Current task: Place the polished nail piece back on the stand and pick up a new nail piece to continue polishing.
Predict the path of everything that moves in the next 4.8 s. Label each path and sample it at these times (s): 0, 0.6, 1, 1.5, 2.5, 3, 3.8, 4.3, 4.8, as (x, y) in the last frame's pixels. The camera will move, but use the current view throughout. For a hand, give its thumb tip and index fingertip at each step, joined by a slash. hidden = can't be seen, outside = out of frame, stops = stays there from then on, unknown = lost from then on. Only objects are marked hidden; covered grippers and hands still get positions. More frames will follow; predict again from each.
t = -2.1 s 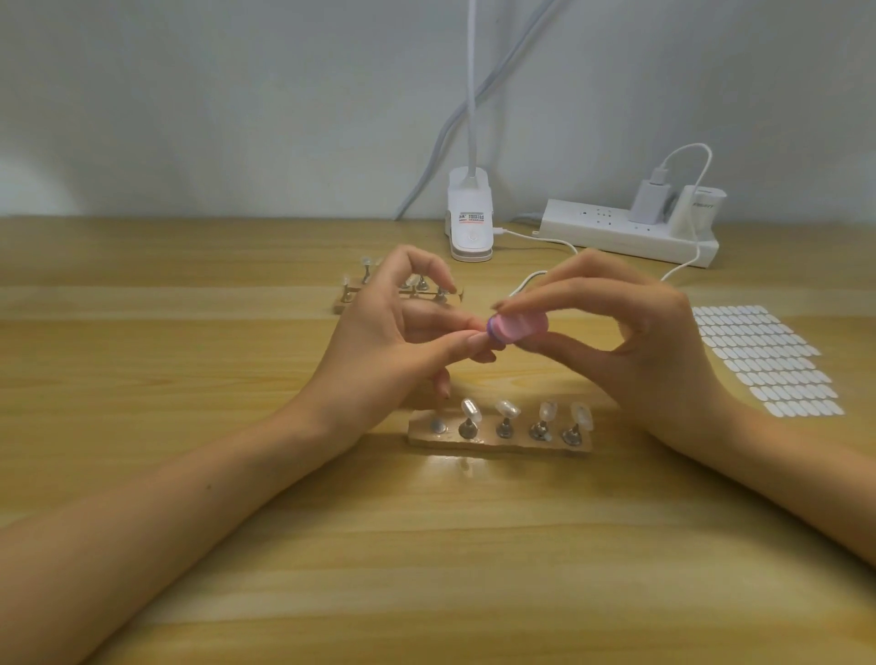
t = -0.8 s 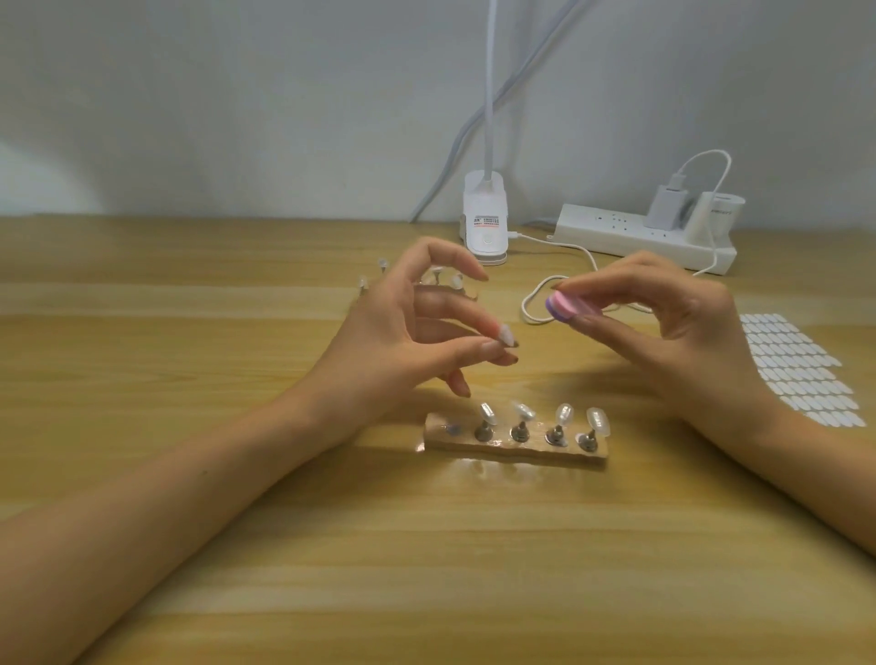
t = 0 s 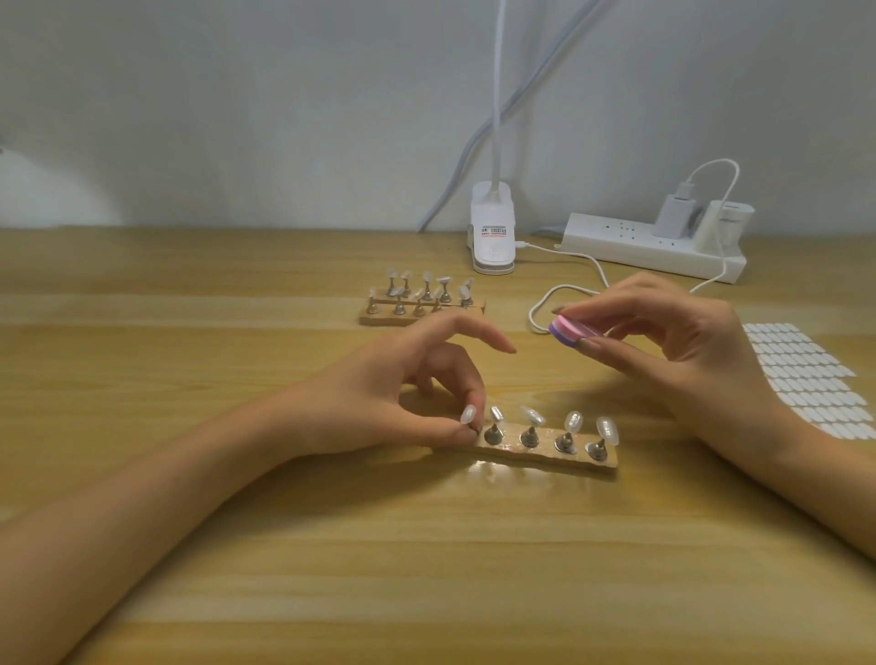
pink and purple nail buffer: (574, 330) (581, 318) (580, 311) (580, 311) (525, 345) (534, 336) (558, 328) (553, 359) (533, 361)
clear nail tip on metal holder: (467, 424) (450, 443) stops
clear nail tip on metal holder: (494, 426) (494, 426) (504, 412) (501, 430) (507, 357) (514, 361) (509, 376) (501, 380) (508, 379)
wooden nail stand: (528, 443) (528, 443) (528, 443) (528, 443) (528, 443) (528, 443) (524, 434) (513, 461) (513, 461)
left hand: (485, 430)/(516, 348) (498, 431)/(519, 335) (512, 416)/(539, 342) (520, 423)/(553, 344) (508, 365)/(489, 298) (512, 368)/(479, 309) (503, 376)/(490, 330) (502, 385)/(493, 324) (512, 385)/(492, 323)
right hand: (576, 342)/(562, 315) (584, 331)/(571, 306) (584, 323)/(573, 301) (593, 320)/(572, 303) (526, 355)/(516, 332) (532, 350)/(522, 323) (560, 332)/(553, 321) (552, 366)/(544, 342) (527, 371)/(522, 353)

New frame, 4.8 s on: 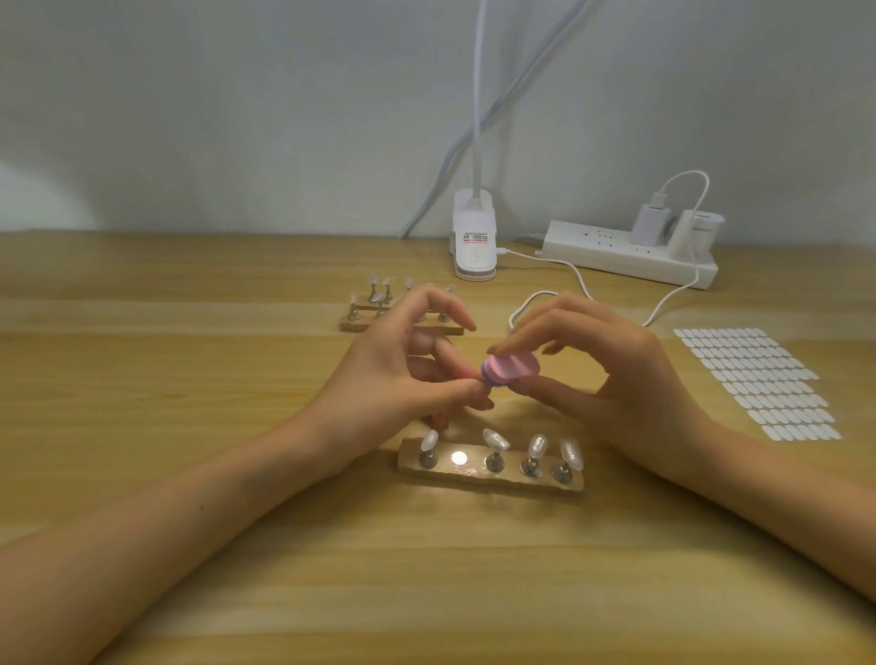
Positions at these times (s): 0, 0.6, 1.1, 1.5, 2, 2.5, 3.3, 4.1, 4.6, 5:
pink and purple nail buffer: (511, 367) (504, 372) (514, 358) (503, 372) (512, 357) (520, 345) (510, 370) (511, 371) (527, 350) (507, 377)
left hand: (490, 391)/(471, 330) (495, 388)/(465, 337) (498, 388)/(463, 337) (504, 390)/(466, 340) (499, 390)/(466, 342) (491, 386)/(468, 341) (483, 382)/(440, 334) (484, 382)/(443, 337) (494, 377)/(443, 332) (491, 372)/(442, 335)
right hand: (505, 377)/(500, 359) (506, 381)/(495, 359) (510, 370)/(502, 351) (503, 379)/(495, 359) (511, 372)/(501, 348) (517, 360)/(510, 334) (507, 375)/(502, 354) (507, 374)/(502, 352) (517, 362)/(516, 333) (500, 378)/(494, 356)

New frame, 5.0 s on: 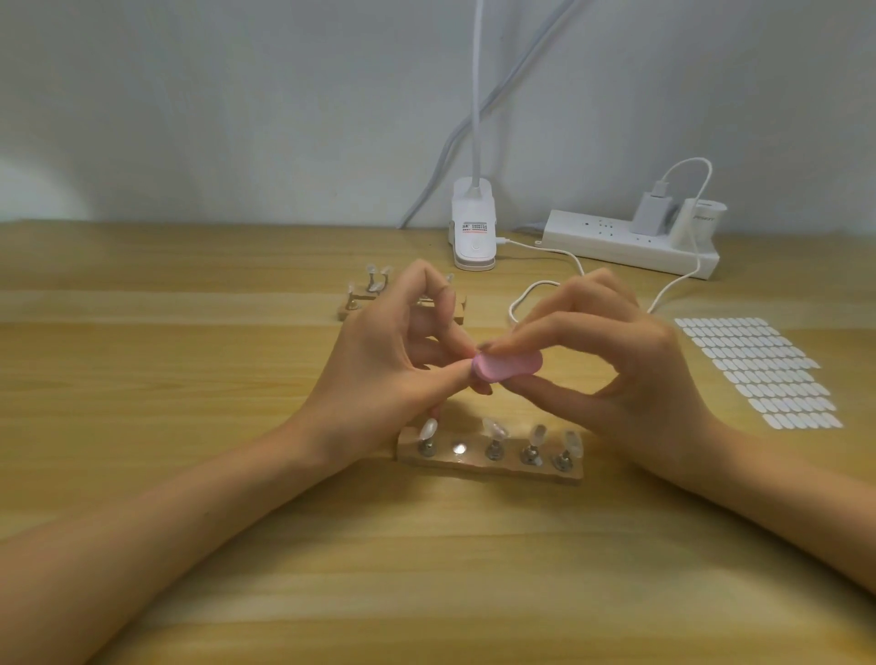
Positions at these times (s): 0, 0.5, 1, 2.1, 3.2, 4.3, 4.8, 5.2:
pink and purple nail buffer: (506, 365) (514, 359) (516, 359) (521, 341) (514, 344) (517, 335) stops
clear nail tip on metal holder: (476, 369) (484, 368) (487, 367) (491, 358) (485, 360) (489, 358) stops
left hand: (490, 361)/(441, 323) (487, 371)/(444, 333) (481, 373)/(443, 335) (489, 360)/(442, 323) (494, 366)/(465, 305) (498, 367)/(460, 313) stops
right hand: (499, 366)/(494, 344) (504, 360)/(503, 337) (507, 364)/(505, 340) (512, 362)/(511, 337) (508, 358)/(501, 333) (509, 354)/(502, 326) stops

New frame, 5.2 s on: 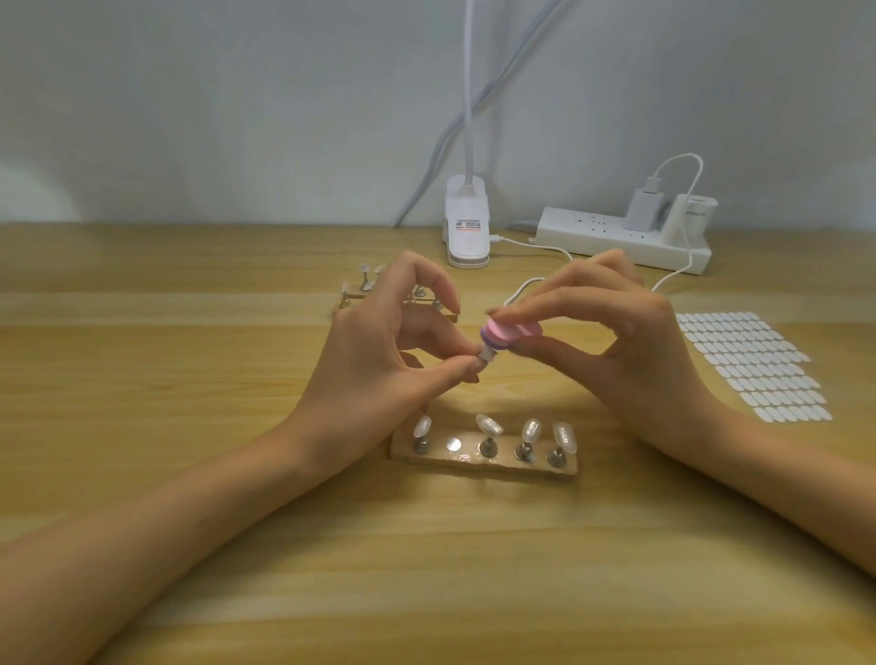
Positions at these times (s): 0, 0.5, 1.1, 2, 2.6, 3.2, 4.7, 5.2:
pink and purple nail buffer: (511, 332) (513, 329) (503, 348) (509, 339) (509, 343) (514, 327) (500, 349) (491, 358)
left hand: (486, 360)/(451, 309) (486, 360)/(450, 313) (491, 366)/(457, 318) (484, 365)/(452, 315) (489, 359)/(455, 289) (487, 357)/(457, 292) (494, 358)/(467, 297) (490, 358)/(465, 301)
right hand: (507, 350)/(494, 318) (507, 343)/(497, 311) (501, 354)/(487, 323) (510, 342)/(496, 317) (505, 354)/(494, 328) (508, 344)/(498, 315) (497, 359)/(483, 330) (487, 364)/(479, 342)

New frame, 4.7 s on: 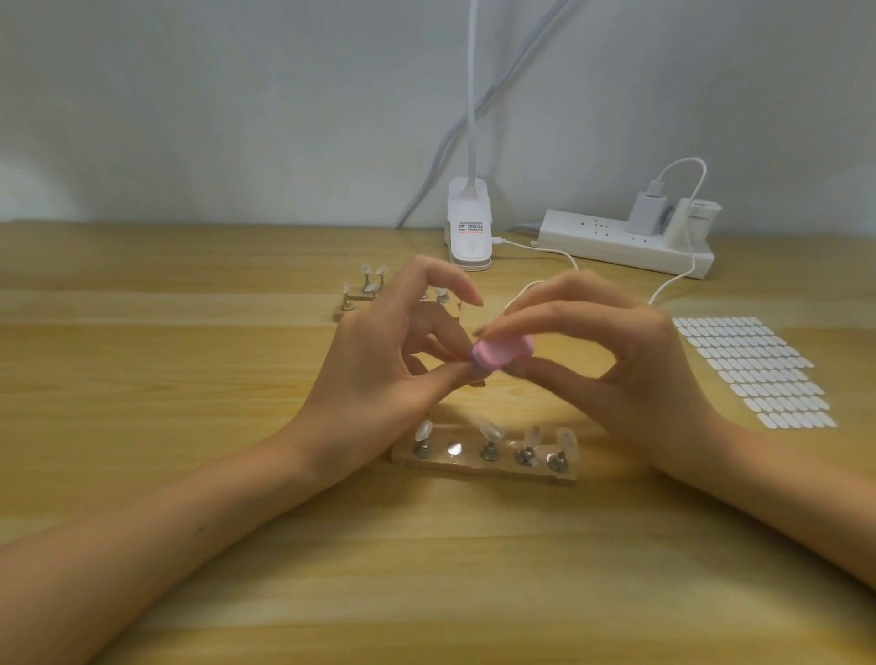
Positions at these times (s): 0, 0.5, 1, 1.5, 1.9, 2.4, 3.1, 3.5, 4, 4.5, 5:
pink and purple nail buffer: (502, 352) (493, 361) (493, 364) (510, 332) (499, 353) (486, 357) (491, 349) (502, 337) (492, 362) (494, 359) (507, 339)
left hand: (496, 361)/(470, 299) (492, 361)/(467, 303) (489, 358)/(469, 302) (496, 365)/(476, 306) (497, 358)/(472, 293) (501, 349)/(478, 296) (499, 354)/(482, 276) (494, 363)/(483, 285) (489, 357)/(475, 280) stops
right hand: (499, 362)/(485, 333) (489, 367)/(481, 345) (495, 363)/(481, 337) (510, 343)/(497, 311) (497, 355)/(483, 325) (488, 356)/(478, 327) (493, 350)/(480, 319) (502, 339)/(489, 310) (493, 358)/(482, 330) (493, 357)/(482, 332) (503, 350)/(489, 322)

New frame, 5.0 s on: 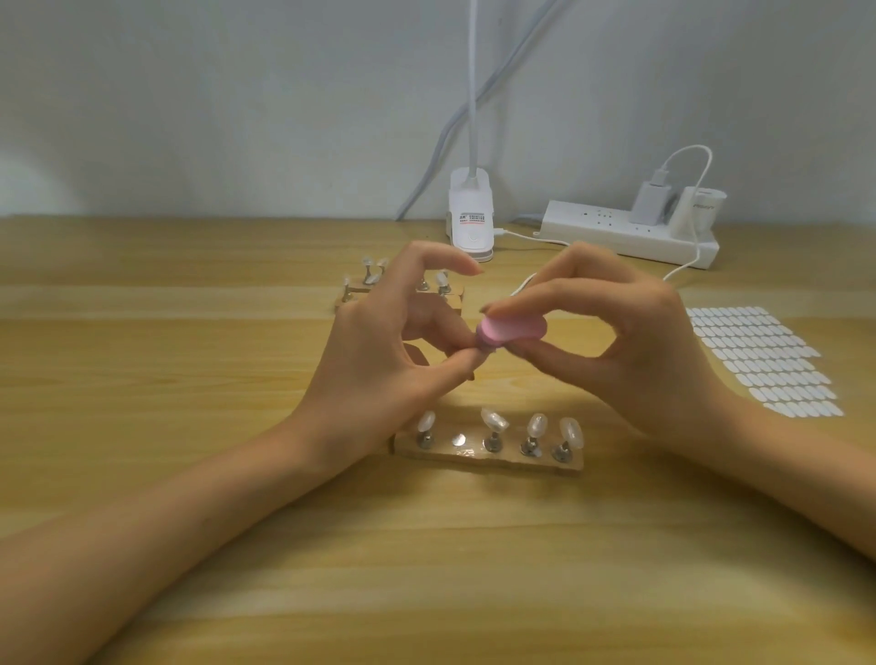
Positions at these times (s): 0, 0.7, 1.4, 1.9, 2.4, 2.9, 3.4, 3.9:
pink and purple nail buffer: (511, 329) (513, 328) (519, 318) (505, 330) (507, 328) (504, 333) (505, 330) (497, 342)

